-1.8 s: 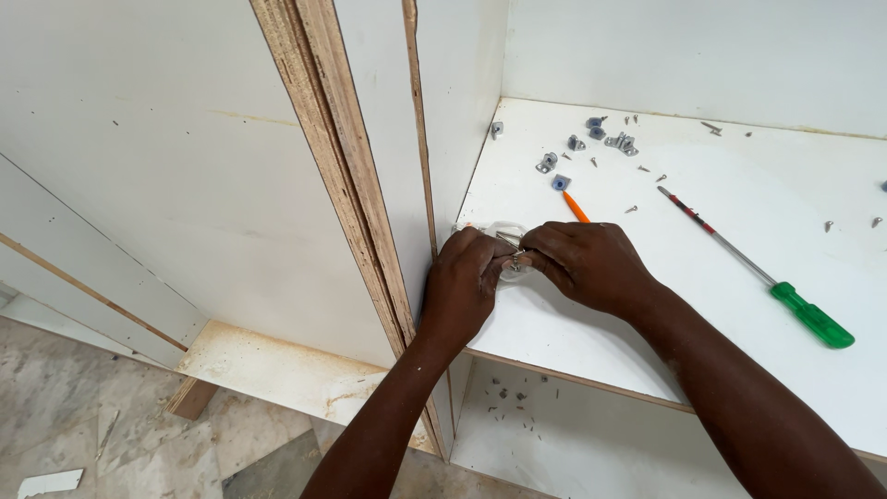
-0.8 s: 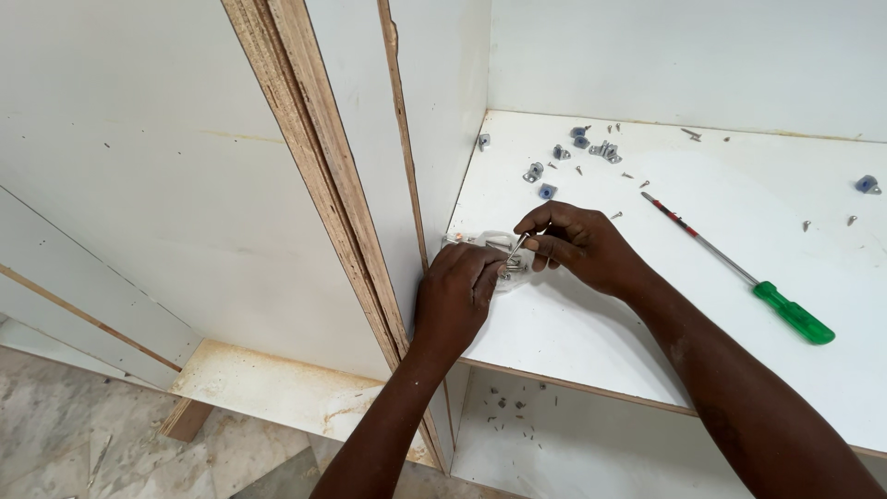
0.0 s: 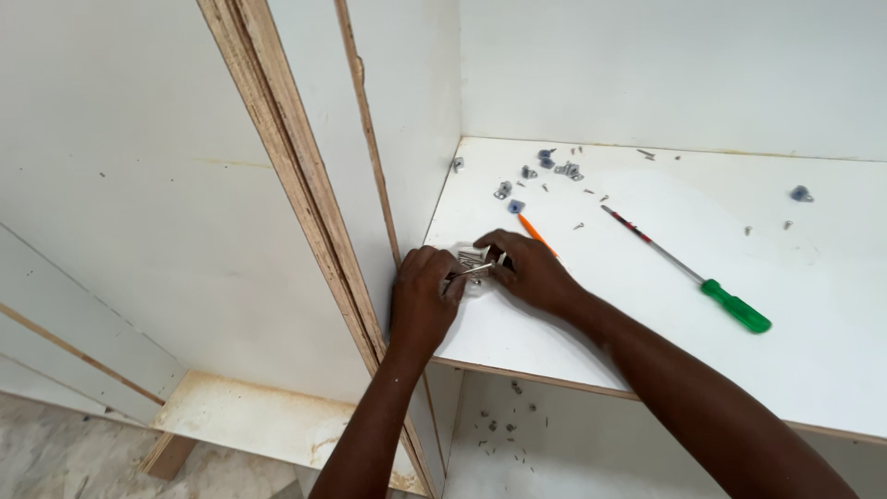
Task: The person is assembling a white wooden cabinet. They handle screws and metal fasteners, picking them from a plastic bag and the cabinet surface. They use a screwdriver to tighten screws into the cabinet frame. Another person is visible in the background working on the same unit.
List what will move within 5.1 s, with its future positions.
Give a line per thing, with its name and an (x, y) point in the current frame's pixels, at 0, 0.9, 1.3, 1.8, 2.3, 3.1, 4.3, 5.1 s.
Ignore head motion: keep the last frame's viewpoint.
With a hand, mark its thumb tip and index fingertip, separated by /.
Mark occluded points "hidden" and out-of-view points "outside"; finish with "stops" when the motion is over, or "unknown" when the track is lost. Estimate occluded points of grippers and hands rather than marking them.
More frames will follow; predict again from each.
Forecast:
clear plastic bag of screws: (471, 266) (450, 276) stops
long silver screw: (474, 270) (689, 385) (797, 409) outside (877, 373) outside outside outside
left hand: (463, 278)/(454, 274) (665, 385)/(658, 395) (792, 414)/(789, 405) outside (880, 395)/(844, 387) (878, 392)/(869, 385) (865, 418)/(868, 406) (870, 418)/(882, 410)
right hand: (486, 270)/(479, 246) (718, 391)/(700, 374) (844, 427)/(865, 383) outside outside/(883, 395) outside/(884, 401) outside outside

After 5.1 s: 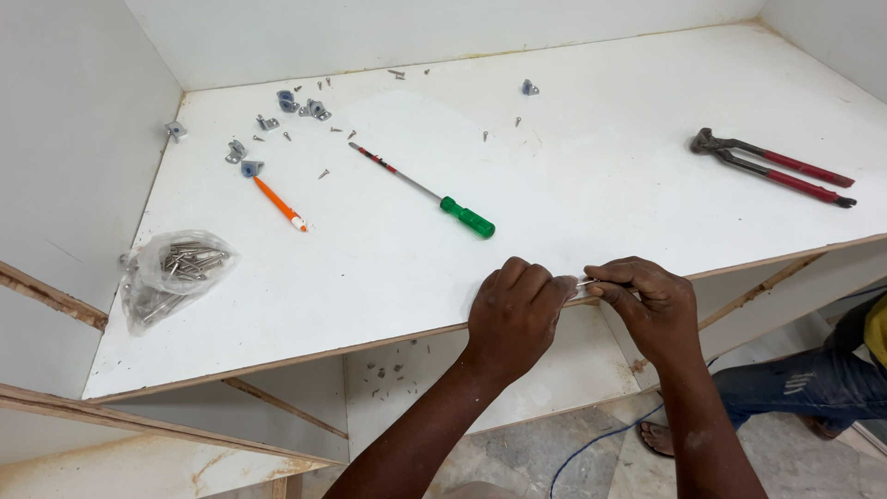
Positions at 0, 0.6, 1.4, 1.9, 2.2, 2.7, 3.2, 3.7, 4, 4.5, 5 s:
clear plastic bag of screws: (173, 276) (173, 276) (173, 276) (173, 276) (173, 276) (173, 276) (173, 276) (176, 257) (189, 260) (196, 255) (184, 260)
long silver screw: (585, 283) (585, 285) (583, 286) (518, 279) (402, 270) (251, 294) (206, 268) hidden hidden hidden (226, 270)
small screw with orange bit: hidden hidden hidden hidden hidden (128, 241) (128, 241) (128, 241) (128, 241) (128, 241) (158, 243)
left hand: (563, 291)/(566, 282) (566, 289)/(558, 286) (555, 299)/(562, 285) (502, 294)/(497, 282) (381, 287)/(372, 278) (234, 308)/(217, 308) (181, 295)/(146, 271) (160, 277)/(127, 264) (175, 271)/(157, 271) (170, 277)/(146, 239) (183, 278)/(152, 267)
right hand: (592, 285)/(592, 270) (594, 289)/(594, 275) (595, 290)/(592, 275) (536, 278)/(527, 261) (421, 274)/(416, 259) (273, 299)/(269, 284) (227, 270)/(227, 254) (231, 266)/(233, 249) (239, 269)/(253, 244) (245, 264)/(200, 228) (233, 280)/(206, 233)

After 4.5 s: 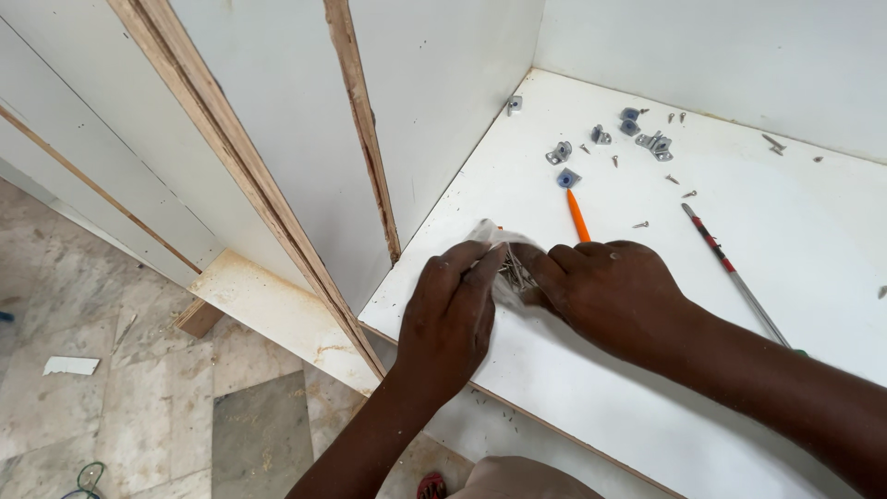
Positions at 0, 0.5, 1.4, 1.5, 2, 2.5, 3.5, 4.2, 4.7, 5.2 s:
clear plastic bag of screws: (507, 266) (494, 265) (472, 283) (472, 284) (470, 269) (481, 288) (499, 289) (487, 274) (487, 274) (505, 280)
long silver screw: hidden (525, 298) hidden hidden hidden hidden hidden hidden hidden (625, 281)
small screw with orange bit: (499, 226) (502, 235) (506, 249) (506, 251) (532, 252) (508, 297) hidden hidden (534, 355) (566, 321)
left hand: (488, 286)/(500, 249) (493, 289)/(481, 270) (441, 282)/(456, 246) (439, 281)/(452, 245) (461, 286)/(472, 235) (463, 282)/(476, 250) (473, 297)/(489, 260) (553, 368)/(544, 352) (530, 349)/(522, 344) (497, 314)/(499, 302)
right hand: (541, 298)/(522, 240) (526, 312)/(527, 251) (510, 261)/(509, 243) (511, 259)/(509, 247) (534, 250)/(543, 246) (512, 309)/(497, 252) (576, 300)/(561, 279) (560, 361)/(568, 367) (554, 371)/(552, 352) (600, 280)/(601, 269)

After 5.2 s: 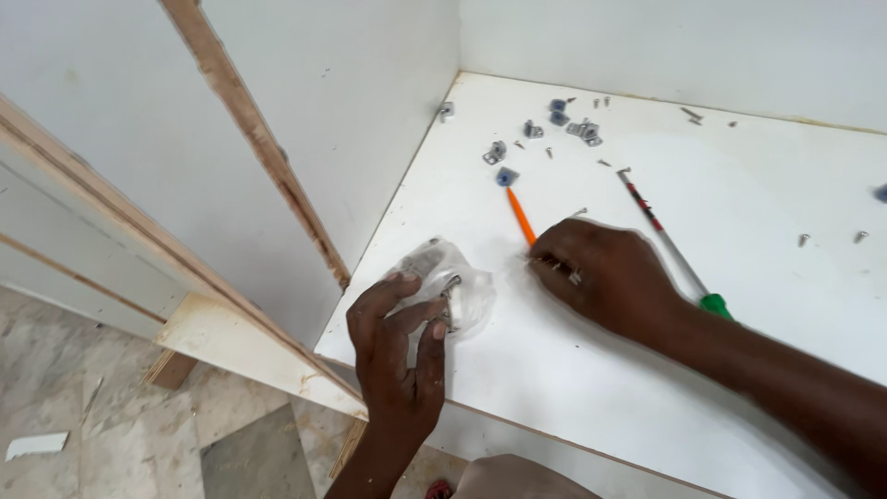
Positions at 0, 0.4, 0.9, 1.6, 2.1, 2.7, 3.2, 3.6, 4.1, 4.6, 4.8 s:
clear plastic bag of screws: (446, 287) (437, 290) (427, 297) (411, 309) (409, 312) (407, 314) (425, 311) (426, 315) (441, 307) stops
small screw with orange bit: (507, 317) (526, 289) (548, 258) stops
left hand: (440, 322)/(440, 309) (416, 325)/(414, 294) (413, 332)/(415, 316) (382, 349)/(385, 305) (380, 351)/(382, 305) (363, 364)/(367, 325) (399, 356)/(398, 325) (409, 361)/(412, 327) (427, 359)/(432, 314) (426, 385)/(435, 336) (430, 377)/(435, 329)
right hand: (537, 272)/(538, 261) (547, 258)/(542, 241) (509, 362)/(473, 329) (511, 368)/(458, 322) (511, 377)/(465, 331) (490, 368)/(450, 328) (545, 360)/(505, 319) (554, 367)/(516, 330) (581, 351)/(550, 309) (576, 384)/(538, 352) (576, 371)/(541, 335)

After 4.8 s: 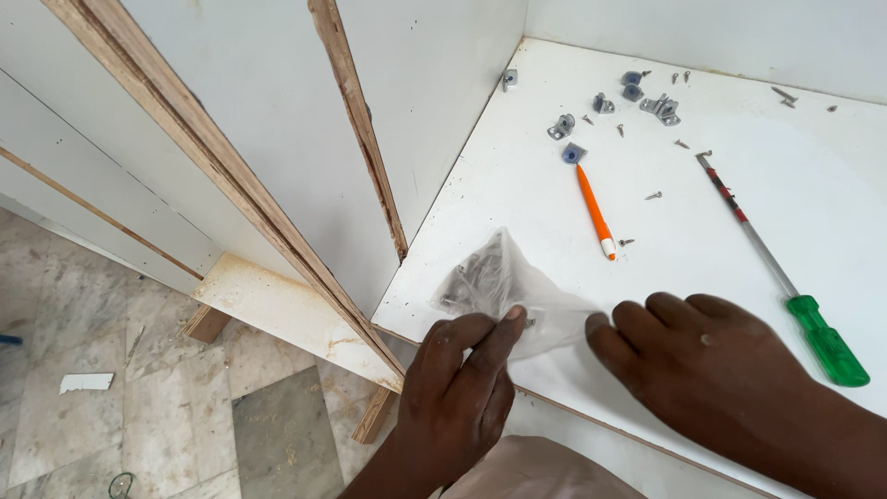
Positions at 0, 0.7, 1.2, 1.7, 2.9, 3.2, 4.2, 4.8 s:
clear plastic bag of screws: (502, 292) (517, 290) (508, 294) (540, 260) (539, 273) (540, 274) (542, 261) (517, 306)
left hand: (496, 358)/(514, 310) (508, 335)/(517, 285) (478, 327)/(494, 285) (493, 260)/(496, 247) (486, 308)/(488, 257) (464, 302)/(488, 263) (480, 313)/(490, 271) (519, 333)/(489, 238)
right hand: (645, 366)/(609, 325) (631, 330)/(597, 319) (604, 359)/(555, 318) (707, 204)/(661, 210) (594, 213)/(610, 216) (600, 230)/(614, 231) (595, 227)/(608, 230) (551, 292)/(576, 305)

